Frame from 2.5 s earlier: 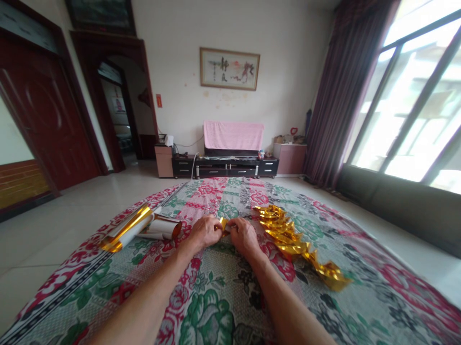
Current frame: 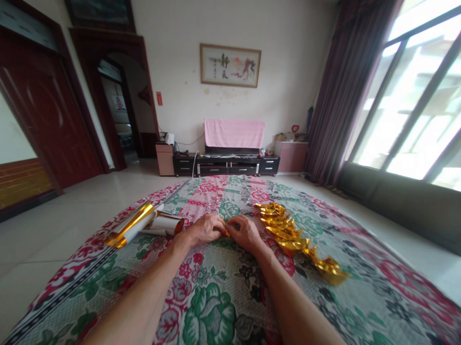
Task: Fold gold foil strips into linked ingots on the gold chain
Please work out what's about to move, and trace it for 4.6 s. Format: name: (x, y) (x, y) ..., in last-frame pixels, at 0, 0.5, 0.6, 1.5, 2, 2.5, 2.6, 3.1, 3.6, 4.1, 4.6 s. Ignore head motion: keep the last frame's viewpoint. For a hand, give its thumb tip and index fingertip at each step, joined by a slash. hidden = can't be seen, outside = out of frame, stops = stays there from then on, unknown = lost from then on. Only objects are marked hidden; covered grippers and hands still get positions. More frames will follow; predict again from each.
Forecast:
left hand: (219, 233)/(227, 237) (221, 229)/(227, 230) (221, 226)/(227, 226) (221, 229)/(227, 233) (223, 232)/(230, 234) stops
right hand: (230, 226)/(227, 226) (241, 224)/(235, 216) (242, 223)/(235, 216) (237, 224)/(230, 220) (239, 225)/(232, 221) (233, 227)/(228, 225) (232, 227)/(227, 227) (232, 229)/(227, 230) stops

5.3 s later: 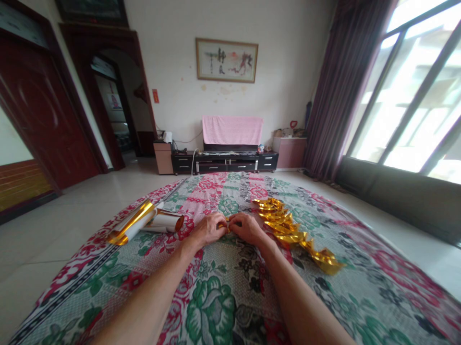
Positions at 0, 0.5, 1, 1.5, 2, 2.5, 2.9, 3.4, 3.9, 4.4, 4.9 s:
left hand: (225, 229)/(228, 228) (226, 228)/(227, 229) (226, 229)/(229, 229) (224, 228)/(229, 228) (225, 228)/(229, 229) (226, 229)/(229, 230) (226, 228)/(229, 230) (225, 227)/(227, 226) (212, 229)/(226, 230) (218, 231)/(224, 234) (211, 230)/(225, 230)
right hand: (232, 226)/(227, 228) (233, 226)/(227, 228) (230, 224)/(226, 229) (229, 227)/(225, 228) (229, 227)/(226, 230) (244, 217)/(235, 215) (239, 223)/(233, 220) (232, 228)/(225, 226) (229, 226)/(224, 226) stops

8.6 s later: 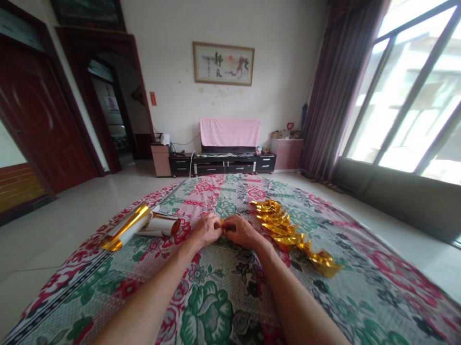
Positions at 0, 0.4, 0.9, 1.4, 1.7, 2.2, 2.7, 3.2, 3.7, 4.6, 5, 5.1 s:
left hand: (218, 228)/(220, 229) (218, 229)/(220, 228) (219, 229)/(220, 228) (219, 229)/(220, 228) (219, 228)/(220, 229) (219, 228)/(220, 229) (214, 226)/(218, 230) (214, 227)/(217, 231) (213, 228)/(218, 227) (213, 222)/(220, 220) (213, 223)/(217, 215) (213, 224)/(217, 216)
right hand: (228, 232)/(220, 231) (228, 232)/(219, 229) (225, 232)/(220, 227) (225, 232)/(220, 228) (225, 231)/(220, 227) (226, 232)/(222, 232) (226, 232)/(221, 233) (226, 232)/(222, 233) (226, 232)/(221, 233) (228, 231)/(222, 227) (234, 226)/(227, 216) (234, 225)/(228, 215)

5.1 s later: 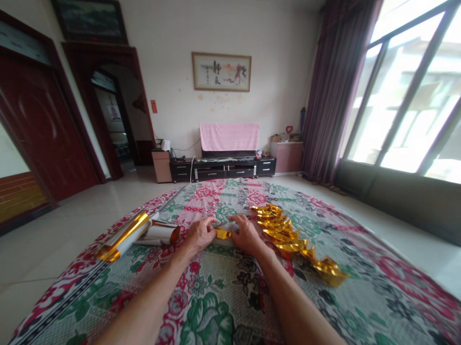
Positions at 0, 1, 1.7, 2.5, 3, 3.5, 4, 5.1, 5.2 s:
left hand: (213, 231)/(217, 222) (214, 231)/(213, 234) (215, 234)/(219, 236) (218, 234)/(223, 237) (221, 237)/(223, 239) (222, 236)/(224, 238) (220, 236)/(224, 239) (215, 237)/(224, 239) (215, 237)/(223, 239)
right hand: (235, 231)/(229, 221) (232, 229)/(233, 234) (233, 227)/(230, 229) (229, 233)/(226, 233) (235, 238)/(227, 233) (233, 242)/(225, 240) (231, 239)/(225, 239) (229, 232)/(227, 237) (229, 232)/(227, 237)

